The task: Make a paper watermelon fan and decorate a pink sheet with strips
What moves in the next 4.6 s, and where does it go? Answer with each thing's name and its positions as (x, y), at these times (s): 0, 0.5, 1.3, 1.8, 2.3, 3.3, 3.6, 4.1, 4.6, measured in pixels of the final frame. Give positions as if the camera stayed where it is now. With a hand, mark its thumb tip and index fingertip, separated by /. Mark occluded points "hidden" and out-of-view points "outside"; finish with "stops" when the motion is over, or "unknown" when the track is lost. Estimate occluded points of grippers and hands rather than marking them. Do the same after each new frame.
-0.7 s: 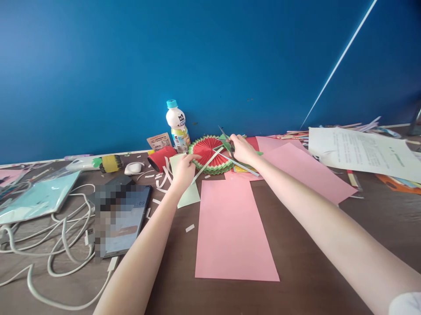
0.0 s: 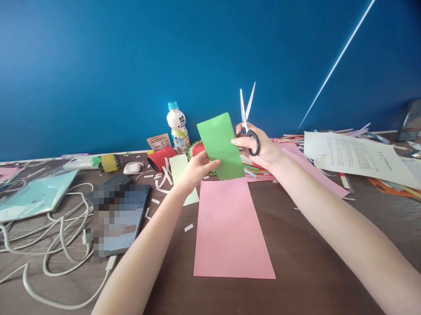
black-handled scissors: (245, 125) (238, 159) (233, 160) (240, 154) (243, 151) (233, 171) stops
bright green paper sheet: (220, 146) (204, 152) (223, 160) (230, 158) (222, 168) (195, 144) stops
left hand: (223, 160)/(223, 152) (203, 157)/(204, 154) (222, 172)/(225, 163) (227, 175)/(240, 162) (224, 165)/(221, 157) (188, 145)/(190, 143) stops
right hand: (231, 142)/(239, 134) (230, 164)/(236, 167) (222, 168)/(226, 159) (229, 166)/(233, 157) (233, 166)/(233, 159) (226, 181)/(230, 182) stops

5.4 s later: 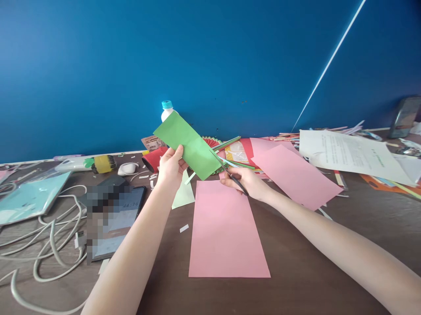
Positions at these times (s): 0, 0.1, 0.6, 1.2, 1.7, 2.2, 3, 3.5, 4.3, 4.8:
bright green paper sheet: (188, 145) (188, 145) (189, 147) (189, 148) (190, 149) (191, 148) (195, 148) (204, 154) stops
left hand: (181, 146)/(184, 143) (181, 146)/(184, 143) (182, 147)/(184, 145) (182, 148)/(185, 146) (183, 148)/(185, 146) (186, 150)/(187, 146) (198, 155)/(191, 145) (206, 160)/(201, 149) stops

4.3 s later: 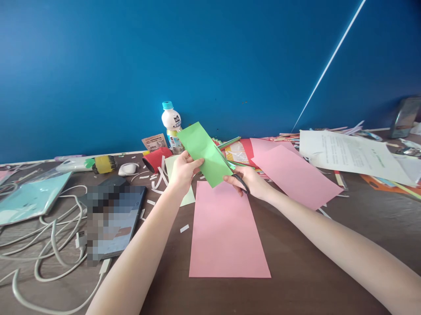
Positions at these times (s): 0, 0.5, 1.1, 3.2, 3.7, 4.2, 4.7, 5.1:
bright green paper sheet: (205, 154) (204, 154) (203, 154) (214, 163) (218, 165) stops
left hand: (207, 160)/(202, 150) (208, 160)/(201, 149) (207, 157)/(200, 149) (218, 166)/(214, 158) (224, 169)/(219, 160) stops
right hand: (222, 181)/(235, 183) (223, 182)/(232, 182) (222, 182)/(230, 183) (224, 177)/(225, 178) (226, 175)/(222, 174) (225, 177)/(224, 177) stops

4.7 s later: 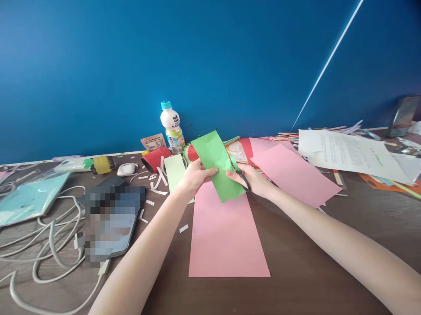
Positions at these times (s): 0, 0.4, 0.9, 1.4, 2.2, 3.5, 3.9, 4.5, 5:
black-handled scissors: (236, 170) (236, 170) (236, 170) (236, 170) (234, 170) (236, 169) (238, 170) (238, 171) (233, 178)
bright green paper sheet: (217, 165) (217, 165) (217, 166) (217, 166) (219, 174) (223, 176) (226, 179) (226, 179) (175, 181)
left hand: (224, 168)/(219, 161) (224, 169)/(219, 161) (224, 169)/(219, 161) (223, 168)/(219, 161) (217, 160)/(217, 159) (219, 162)/(222, 161) (223, 165)/(224, 164) (223, 165)/(225, 163) (181, 169)/(179, 170)
right hand: (224, 175)/(225, 177) (224, 176)/(224, 177) (224, 177)/(223, 176) (224, 178)/(224, 178) (224, 178)/(229, 182) (224, 178)/(232, 181) (226, 174)/(234, 179) (225, 175)/(234, 179) (226, 191)/(233, 187)

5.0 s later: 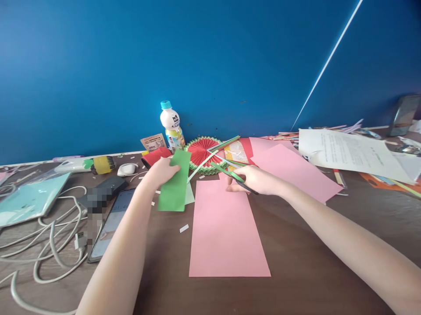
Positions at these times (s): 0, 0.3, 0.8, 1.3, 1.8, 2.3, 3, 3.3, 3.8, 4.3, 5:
black-handled scissors: (233, 178) (228, 186) (229, 193) (251, 170) (244, 161) (240, 160) (243, 154) (248, 151) (242, 157) (236, 174) (247, 154)
bright green paper sheet: (175, 181) (168, 191) (168, 195) stops
bright green paper strip: (232, 174) (224, 180) (225, 187) (218, 187) stops
white curled tape strip: (160, 174) (160, 174) (160, 174) (160, 174) (160, 174) (161, 175) (185, 133) (219, 158) (228, 166) (222, 179) (234, 180)
left hand: (181, 169)/(179, 170) (174, 172)/(168, 164) (211, 183)/(211, 188) (199, 189)/(197, 192) (193, 170)/(191, 171) (186, 169)/(190, 165) (191, 147)/(190, 141) (219, 168)/(213, 149) (226, 180)/(225, 152) (226, 173)/(218, 158) (237, 178)/(236, 169)
right hand: (227, 191)/(233, 187) (227, 204)/(234, 195) (228, 209)/(237, 200) (261, 178)/(257, 172) (257, 168)/(249, 163) (252, 168)/(244, 162) (245, 165)/(245, 163) (237, 166)/(235, 155) (234, 171)/(226, 152) (230, 182)/(219, 175) (237, 166)/(238, 165)

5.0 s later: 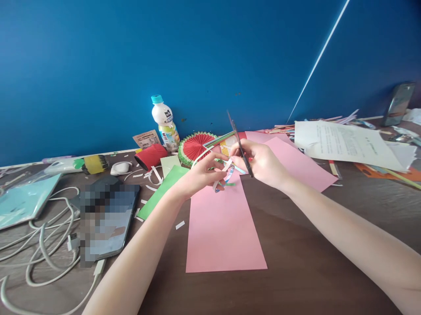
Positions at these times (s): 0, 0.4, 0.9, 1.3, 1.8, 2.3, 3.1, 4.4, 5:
black-handled scissors: (241, 147) (251, 138) (251, 138) (243, 150) (236, 167) (238, 174) (238, 169) (236, 156) (235, 157)
white curled tape strip: (224, 174) (225, 176) (223, 178) (205, 161) (204, 160) (210, 162) (206, 159) (216, 157) (218, 161)
left hand: (231, 173)/(230, 164) (232, 174)/(230, 170) (229, 173)/(234, 169) (210, 164)/(214, 152) (211, 165)/(215, 151) (215, 169)/(221, 153) (212, 171)/(215, 150) (212, 168)/(210, 160) (209, 170)/(216, 172)
right hand: (231, 160)/(232, 159) (234, 153)/(237, 151) (234, 151)/(239, 148) (234, 161)/(238, 163) (236, 180)/(238, 182) (232, 187)/(238, 186) (233, 183)/(239, 184) (225, 165)/(228, 167) (228, 168)/(231, 169)

